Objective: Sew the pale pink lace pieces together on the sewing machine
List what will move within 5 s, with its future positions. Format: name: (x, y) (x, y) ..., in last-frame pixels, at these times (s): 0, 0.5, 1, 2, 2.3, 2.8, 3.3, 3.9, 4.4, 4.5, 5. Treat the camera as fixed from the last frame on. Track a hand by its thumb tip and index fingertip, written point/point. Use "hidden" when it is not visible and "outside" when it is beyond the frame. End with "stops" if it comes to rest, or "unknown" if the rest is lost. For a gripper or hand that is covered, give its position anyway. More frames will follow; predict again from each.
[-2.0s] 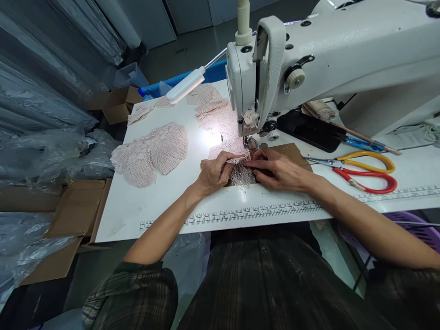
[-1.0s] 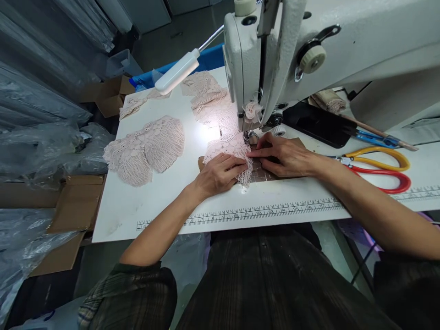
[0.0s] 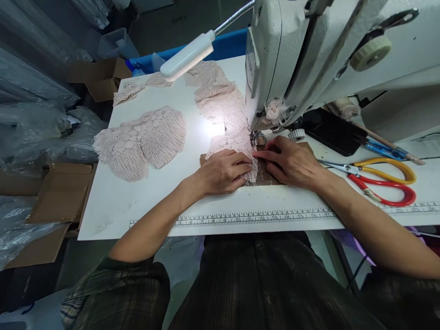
pale pink lace piece: (235, 147) (236, 144) (237, 144) (238, 145) (237, 145) (234, 141) (233, 140) (231, 136) (232, 134) (232, 134) (233, 129)
left hand: (245, 173)/(250, 172) (248, 173)/(251, 167) (249, 174)/(248, 178) (249, 174)/(249, 177) (249, 180)/(248, 180) (248, 186)/(246, 180) (248, 182)/(247, 177) (248, 173)/(249, 167) (250, 163)/(250, 164) (250, 161)/(250, 163) (244, 149)/(243, 154)
right hand: (266, 162)/(253, 154) (276, 158)/(260, 149) (271, 162)/(254, 154) (269, 163)/(252, 160) (269, 164)/(252, 159) (269, 167)/(251, 164) (267, 164)/(252, 159) (265, 161)/(252, 152) (271, 159)/(256, 151) (273, 159)/(258, 153) (265, 168)/(249, 161)

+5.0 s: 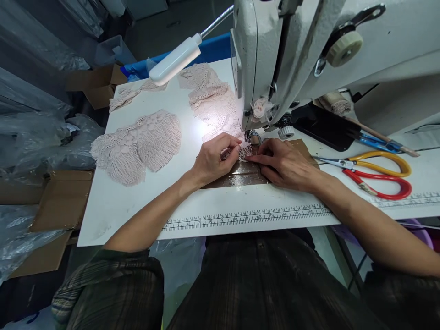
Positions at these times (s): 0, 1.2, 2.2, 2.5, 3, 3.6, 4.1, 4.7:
left hand: (238, 149)/(238, 154) (242, 160)/(245, 164) (244, 161)/(246, 165) (245, 164)/(248, 164) (247, 166)/(247, 163) (241, 144)/(238, 150) (245, 162)/(245, 163) (242, 161)/(243, 165)

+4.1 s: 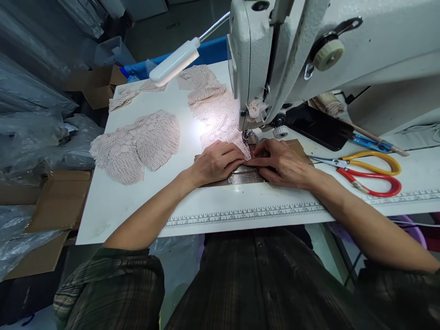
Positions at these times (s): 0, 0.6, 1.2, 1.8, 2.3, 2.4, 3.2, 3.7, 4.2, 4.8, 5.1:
pale pink lace piece: (225, 136) (225, 135) (225, 135) (225, 134) (223, 134) (223, 130) (225, 127) (222, 128) (224, 129) stops
left hand: (242, 161)/(242, 162) (240, 161)/(240, 164) (241, 162)/(243, 164) (243, 163)/(243, 167) (239, 154)/(241, 157) (233, 149)/(240, 153) (242, 141)/(234, 127) (243, 151)/(242, 141) (241, 158)/(241, 160) stops
right hand: (258, 168)/(242, 167) (258, 169)/(243, 167) (262, 158)/(246, 151) (261, 161)/(244, 158) (278, 148)/(263, 143) (296, 148)/(281, 142) (291, 170)/(276, 160) (256, 165)/(241, 160) (258, 168)/(242, 165) (260, 158)/(244, 154) (260, 161)/(245, 158)

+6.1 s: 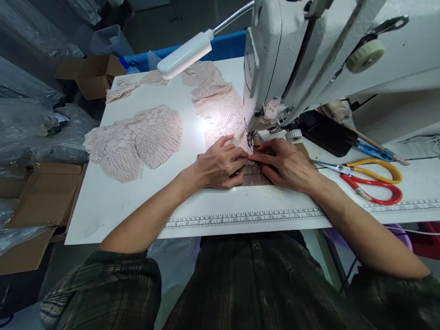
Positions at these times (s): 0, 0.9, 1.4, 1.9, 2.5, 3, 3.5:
pale pink lace piece: (228, 129) (227, 124) stops
left hand: (243, 171)/(247, 167) (243, 166)/(247, 154) (244, 164)/(246, 151) (244, 162)/(247, 146) (243, 159)/(249, 148) stops
right hand: (261, 165)/(247, 159) (259, 163)/(248, 154) (256, 160)/(248, 151) (270, 140)/(272, 156) (270, 133)/(267, 149) (270, 131)/(268, 149) (269, 143)/(270, 155)

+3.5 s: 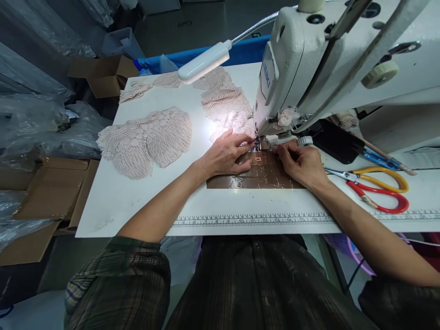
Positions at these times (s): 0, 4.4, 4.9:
pale pink lace piece: (235, 126) (224, 142) (219, 136)
left hand: (250, 161)/(255, 150) (222, 136)/(223, 136) (239, 148)/(247, 144)

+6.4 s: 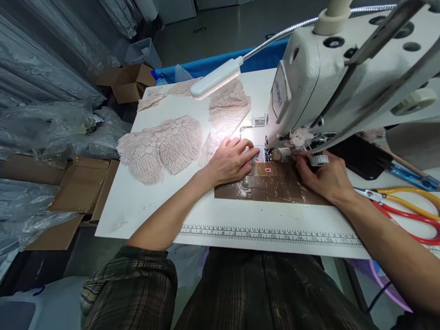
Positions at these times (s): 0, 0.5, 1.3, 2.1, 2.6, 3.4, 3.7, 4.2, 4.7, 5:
pale pink lace piece: (225, 149) (234, 154) (225, 154) (230, 165) (231, 167) (233, 167) (234, 168) (233, 169) (230, 164) (230, 165)
left hand: (252, 162)/(257, 154) (248, 144)/(249, 145) (242, 158)/(241, 167) (247, 155)/(252, 150) (252, 156)/(255, 148) (239, 155)/(250, 138) (230, 159)/(246, 142) (228, 155)/(236, 144) (218, 152)/(232, 140) (216, 149)/(228, 139)
right hand: (298, 162)/(297, 169) (298, 163)/(301, 172) (296, 163)/(292, 165) (296, 162)/(289, 164) (295, 164)/(288, 164) (260, 168)/(255, 160) (252, 167)/(255, 171) (254, 177)/(252, 168) (255, 175)/(248, 159) (299, 192)/(283, 174)

